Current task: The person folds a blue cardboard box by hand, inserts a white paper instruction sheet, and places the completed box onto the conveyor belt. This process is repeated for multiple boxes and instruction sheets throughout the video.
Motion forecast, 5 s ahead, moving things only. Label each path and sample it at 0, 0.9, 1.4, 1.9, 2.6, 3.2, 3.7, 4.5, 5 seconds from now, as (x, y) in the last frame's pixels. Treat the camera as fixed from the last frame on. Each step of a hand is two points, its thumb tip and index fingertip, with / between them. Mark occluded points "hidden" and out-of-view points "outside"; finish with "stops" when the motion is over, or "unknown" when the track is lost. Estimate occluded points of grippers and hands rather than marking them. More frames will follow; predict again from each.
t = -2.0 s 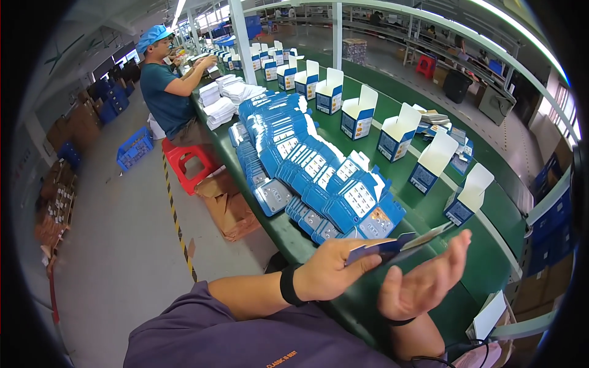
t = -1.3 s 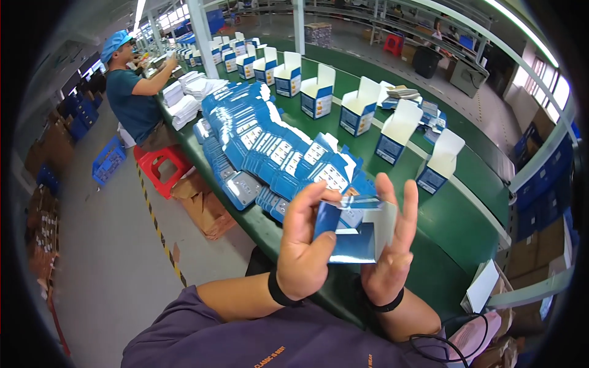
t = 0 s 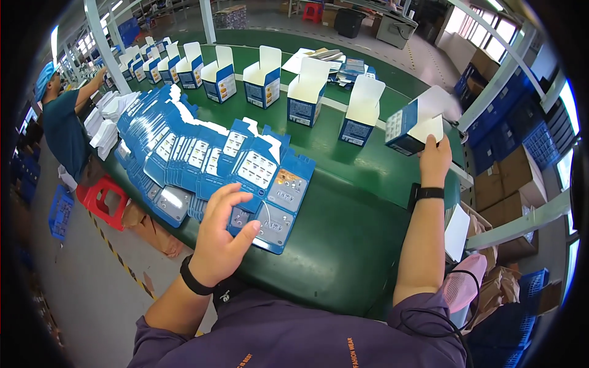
blue cardboard box: (416, 126) (399, 134) stops
blue cardboard box: (272, 187) (271, 186) (279, 204) (324, 245) (328, 228) (332, 242) (289, 242) (347, 230) (389, 215)
right hand: (431, 132)/(433, 127) (292, 177)/(296, 148) (301, 183)/(317, 149) (316, 263)/(369, 174) (344, 233)/(402, 167) (332, 247)/(350, 189) (311, 249)/(302, 243) (375, 234)/(375, 196) (421, 241)/(417, 228)

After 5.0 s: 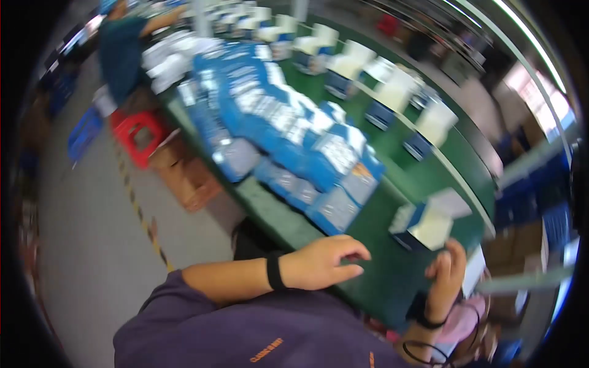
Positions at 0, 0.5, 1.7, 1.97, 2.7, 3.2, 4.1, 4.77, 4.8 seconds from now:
white paper instruction sheet: hidden hidden (185, 41) (190, 39) (262, 233) (364, 251) hidden (386, 230) (386, 230)
white and brown cardboard insert: (474, 270) (474, 270) (474, 270) (474, 270) (474, 270) (479, 270) (423, 266) (364, 266) (365, 265)
left hand: (359, 268)/(363, 255) (152, 94)/(144, 95) (194, 46)/(187, 44) (183, 37)/(178, 41) (231, 200)/(243, 193) (340, 249)/(350, 228) (371, 275)/(391, 233) (339, 256)/(350, 243) (340, 255)/(351, 242)
right hand: (445, 254)/(444, 243) (381, 263)/(378, 254) (382, 268)/(380, 272) (381, 267)/(379, 270) (415, 272)/(419, 255) (459, 276)/(481, 273) (423, 306)/(472, 262) (397, 277)/(367, 240) (398, 275)/(367, 239)

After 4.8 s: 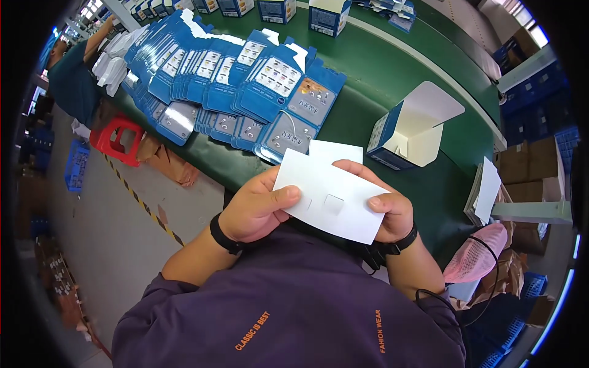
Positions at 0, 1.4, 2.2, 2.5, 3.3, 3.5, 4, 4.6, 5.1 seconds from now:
white and brown cardboard insert: (329, 197) (341, 176) (344, 181) (341, 184) (341, 170) (336, 170) (315, 181) (318, 188) (331, 181)
left hand: (297, 190)/(314, 171) (317, 178)/(331, 161) (319, 189)/(330, 163) (324, 193)/(330, 161) (315, 184)/(315, 163) (306, 185)/(311, 167) (263, 166)/(287, 158) (271, 170)/(287, 164) (287, 163)/(312, 155)
right hand: (373, 206)/(332, 164) (376, 170)/(350, 155) (340, 203)/(344, 171) (336, 203)/(342, 167) (343, 190)/(350, 164) (345, 183)/(348, 159) (367, 185)/(337, 170) (365, 195)/(339, 163) (335, 222)/(367, 151)

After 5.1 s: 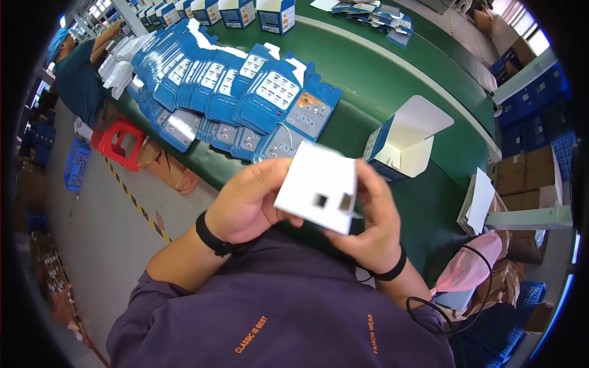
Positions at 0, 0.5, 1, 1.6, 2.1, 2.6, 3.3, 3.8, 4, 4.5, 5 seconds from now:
blue cardboard box: (402, 143) (402, 143) (402, 143) (402, 143) (402, 143) (407, 140) (333, 188) (329, 202) (325, 206) (300, 200) (295, 181)
white paper instruction sheet: (332, 171) (335, 179) (333, 181) (339, 203) (341, 201) (443, 175) (357, 181) (357, 197) (356, 199) (351, 181) hidden
white and brown cardboard insert: (318, 188) (430, 177) (349, 175) (361, 173) (356, 169) (482, 155) (331, 187) hidden hidden hidden hidden
left hand: (280, 171)/(303, 165) (319, 194)/(341, 159) (331, 212)/(331, 169) (336, 239)/(343, 189) (334, 234)/(342, 181) (382, 172)/(380, 102) (329, 220)/(337, 150) (346, 214)/(348, 148) (341, 219)/(346, 151) (343, 216)/(341, 147) (335, 215)/(338, 149)
right hand: (325, 230)/(356, 162) (427, 235)/(438, 154) (327, 231)/(349, 168) (351, 218)/(359, 153) (342, 222)/(355, 164) (448, 183)/(476, 143) (362, 220)/(360, 179) (360, 225)/(342, 193) (368, 221)/(346, 189) (360, 222)/(346, 193) (341, 227)/(340, 202)

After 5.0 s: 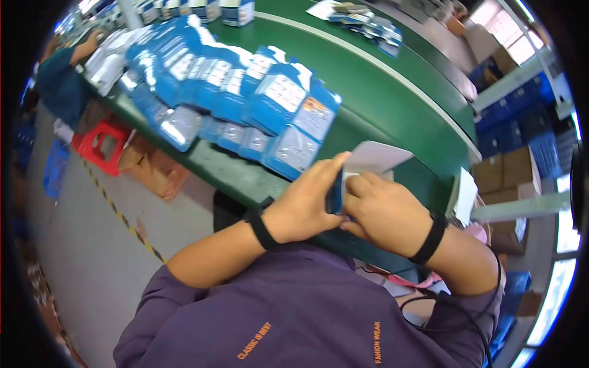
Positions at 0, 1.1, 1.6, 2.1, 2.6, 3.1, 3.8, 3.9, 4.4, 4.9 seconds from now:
blue cardboard box: (357, 179) (364, 158) (389, 51) (367, 15) stops
blue cardboard box: (297, 111) (297, 111) (297, 111) (299, 112) (326, 137) (409, 167) (388, 181) (389, 183) (382, 160) (343, 149)
left hand: (344, 216)/(351, 154) (343, 212)/(337, 149) (266, 203)/(268, 148) (280, 158)/(280, 110) (336, 167)/(301, 89) (385, 201)/(370, 104) (352, 179)/(362, 136) (356, 186)/(376, 163) (357, 187)/(371, 137) (291, 108)/(296, 94)
right hand: (353, 228)/(351, 203) (360, 213)/(380, 152) (375, 73)/(396, 57) (329, 111)/(336, 94) (362, 119)/(380, 118) (429, 210)/(447, 108) (434, 200)/(415, 127) (409, 200)/(397, 147) (370, 170)/(384, 115) (355, 151)/(345, 109)

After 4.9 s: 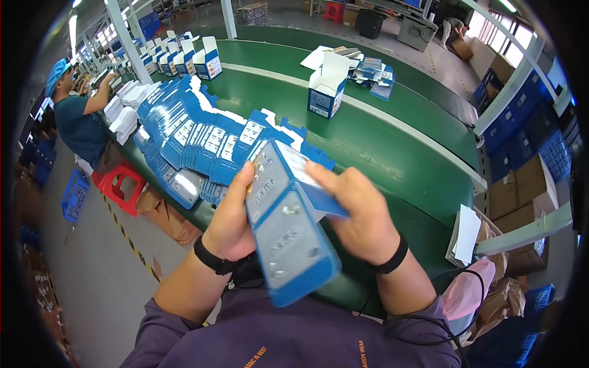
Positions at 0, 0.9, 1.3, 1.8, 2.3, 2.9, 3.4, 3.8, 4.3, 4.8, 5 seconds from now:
blue cardboard box: (290, 216) (372, 95) stops
blue cardboard box: (290, 147) (285, 176) (291, 179) (305, 217) (331, 225) (299, 229) (288, 216) (372, 127) (384, 111) stops
blue cardboard box: hidden hidden hidden (272, 161) (272, 161) (272, 161) (272, 161) (272, 161) (272, 161) (283, 186) (321, 213)
left hand: (254, 180)/(270, 160) (285, 215)/(276, 168) (294, 213)/(277, 157) (309, 255)/(302, 185) (306, 237)/(281, 169) (293, 228)/(296, 212) (270, 212)/(257, 150) (275, 199)/(267, 166) (282, 212)/(274, 167) (294, 211)/(276, 156) (311, 238)/(308, 170)
right hand: (326, 208)/(315, 169) (311, 179)/(319, 156) (316, 166)/(327, 144) (298, 238)/(307, 221) (341, 227)/(358, 158) (324, 215)/(314, 219) (334, 199)/(330, 137) (387, 136)/(384, 132) (344, 139)/(353, 121) (314, 173)/(332, 154) (310, 215)/(343, 189)

